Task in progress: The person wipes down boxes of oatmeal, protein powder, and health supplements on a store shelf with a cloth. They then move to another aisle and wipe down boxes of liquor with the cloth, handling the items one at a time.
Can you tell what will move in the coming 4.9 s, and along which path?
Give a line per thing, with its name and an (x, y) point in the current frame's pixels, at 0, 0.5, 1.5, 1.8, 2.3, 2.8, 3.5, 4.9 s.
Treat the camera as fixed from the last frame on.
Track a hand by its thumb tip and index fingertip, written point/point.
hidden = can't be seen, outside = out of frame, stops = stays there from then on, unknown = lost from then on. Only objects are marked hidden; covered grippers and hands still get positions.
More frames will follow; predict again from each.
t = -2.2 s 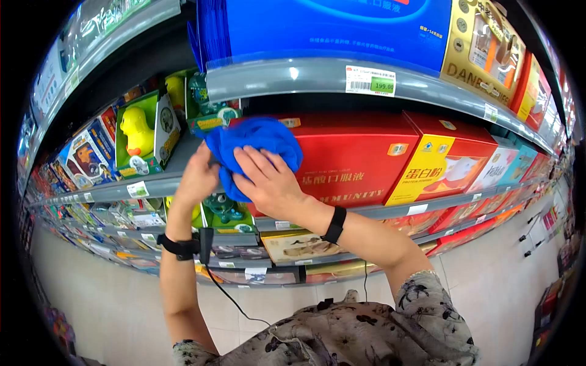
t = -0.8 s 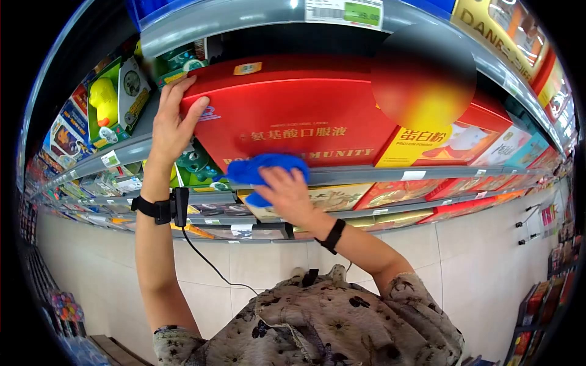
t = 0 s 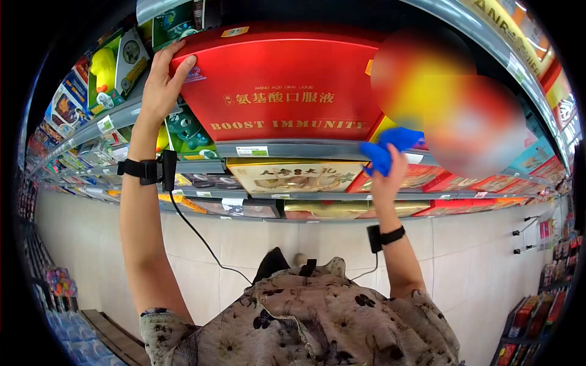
blue cleaning cloth: (388, 149) (226, 177) (324, 173) (301, 216) (379, 181) (301, 204) (275, 198) (341, 240)
left hand: (191, 56)/(182, 39) (198, 158)/(182, 138) (274, 174)/(272, 159) (276, 169)/(273, 162) (272, 167)/(273, 156) (272, 169)/(264, 165) (272, 169)/(268, 170) (227, 287)/(222, 285)
right hand: (380, 168)/(390, 145) (235, 186)/(224, 176) (340, 175)/(341, 157) (314, 214)/(310, 201) (376, 188)/(390, 177) (300, 200)/(308, 191) (270, 188)/(270, 185) (344, 240)/(339, 233)

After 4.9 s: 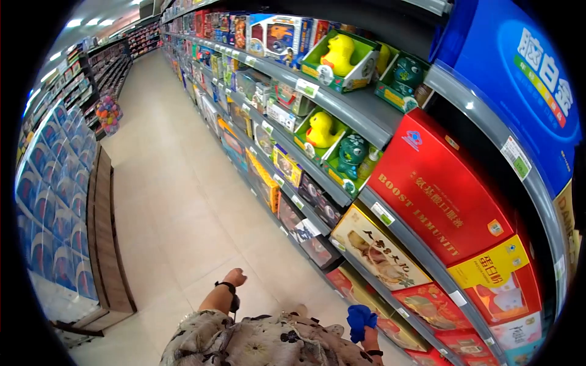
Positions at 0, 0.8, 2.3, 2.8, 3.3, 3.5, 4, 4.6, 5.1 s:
blue cleaning cloth: (360, 321) (386, 359) (431, 318) (409, 315) (381, 310) (380, 345) outside outside outside
left hand: (246, 275)/(241, 270) (318, 285)/(322, 272) (421, 297)/(428, 282) (420, 296)/(432, 281) (422, 298)/(432, 283) (415, 305)/(435, 288) (311, 310)/(314, 300) outside outside
right hand: (362, 323)/(363, 316) (392, 359)/(394, 355) (432, 315)/(435, 317) (414, 309)/(414, 310) (385, 313)/(382, 307) (389, 348)/(385, 337) outside outside outside

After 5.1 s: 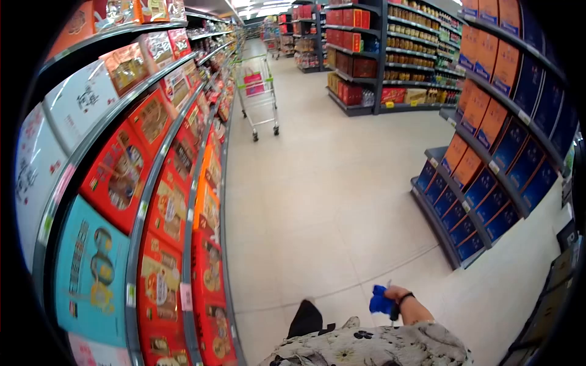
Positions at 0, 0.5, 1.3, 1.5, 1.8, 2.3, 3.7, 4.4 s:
blue cleaning cloth: (381, 301) (423, 294) (306, 129) (305, 110) (322, 100) (310, 80) (363, 7) (356, 10)
left hand: (239, 363)/(234, 365) (254, 226)/(249, 224) (264, 152)/(254, 154) (296, 113)/(295, 108) (314, 95)/(317, 97) (312, 80)/(311, 83) (342, 24)/(342, 22) (347, 25)/(345, 19)
right hand: (384, 295)/(382, 297) (426, 293)/(428, 295) (310, 123)/(308, 127) (308, 104)/(306, 109) (332, 98)/(332, 102) (312, 76)/(312, 79) (360, 4)/(361, 1) (351, 5)/(356, 5)

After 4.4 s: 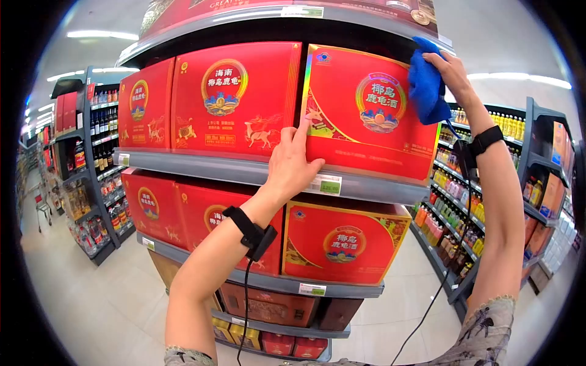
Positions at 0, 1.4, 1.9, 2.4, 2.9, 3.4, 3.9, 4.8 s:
blue cleaning cloth: (427, 82) (453, 102) (433, 182) (411, 230) (395, 229) (411, 228) (353, 217) (402, 230)
left hand: (319, 158)/(303, 115) (314, 164)/(296, 110) (316, 165)/(300, 113) (304, 222)/(304, 199) (304, 225)/(302, 192) (299, 228)/(301, 194) stops
right hand: (425, 51)/(425, 55) (465, 85)/(465, 84) (440, 168)/(436, 165) (422, 218)/(424, 212) (399, 215)/(409, 215) (432, 219)/(432, 217) (342, 225)/(346, 215) (421, 207)/(423, 211)

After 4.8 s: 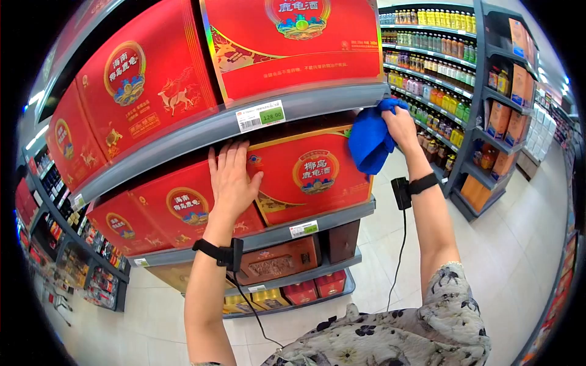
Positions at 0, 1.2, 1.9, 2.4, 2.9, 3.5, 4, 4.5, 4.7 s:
blue cleaning cloth: (372, 137) (286, 174) (349, 215) (373, 270) (233, 170) (153, 199) (209, 184) (223, 285) (176, 223)
left hand: (258, 171)/(247, 140) (249, 154)/(244, 141) (258, 159)/(245, 141) (209, 186)/(196, 164) (156, 194)/(140, 175) (146, 200)/(139, 179) (153, 199)/(140, 179) (146, 195)/(141, 179) (137, 186)/(135, 175)
right hand: (384, 107)/(388, 111) (276, 187)/(275, 176) (352, 221)/(351, 213) (382, 256)/(369, 256) (233, 176)/(238, 165) (145, 191)/(152, 182) (203, 181)/(209, 165) (224, 276)/(218, 270) (176, 220)/(178, 206)

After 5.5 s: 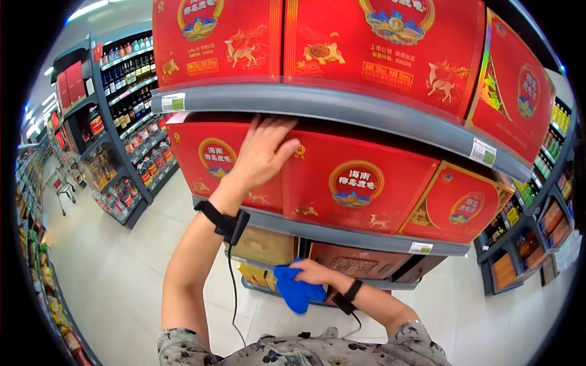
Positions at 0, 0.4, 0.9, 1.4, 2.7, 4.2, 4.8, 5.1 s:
blue cleaning cloth: (298, 286) (375, 177) (396, 40) (248, 2) (163, 113) (211, 153) (190, 202) (226, 216)
left hand: (295, 141)/(293, 119) (192, 99)/(179, 75) (169, 62)/(172, 52) (170, 69)/(178, 56) (150, 68)/(179, 63) (185, 145)/(194, 117) (184, 145)/(194, 118) (185, 143)/(197, 124)
right hand: (297, 273)/(287, 273) (390, 163)/(390, 149) outside outside (153, 112)/(159, 103) (215, 137)/(223, 134) (186, 203)/(183, 190) (222, 216)/(220, 205)

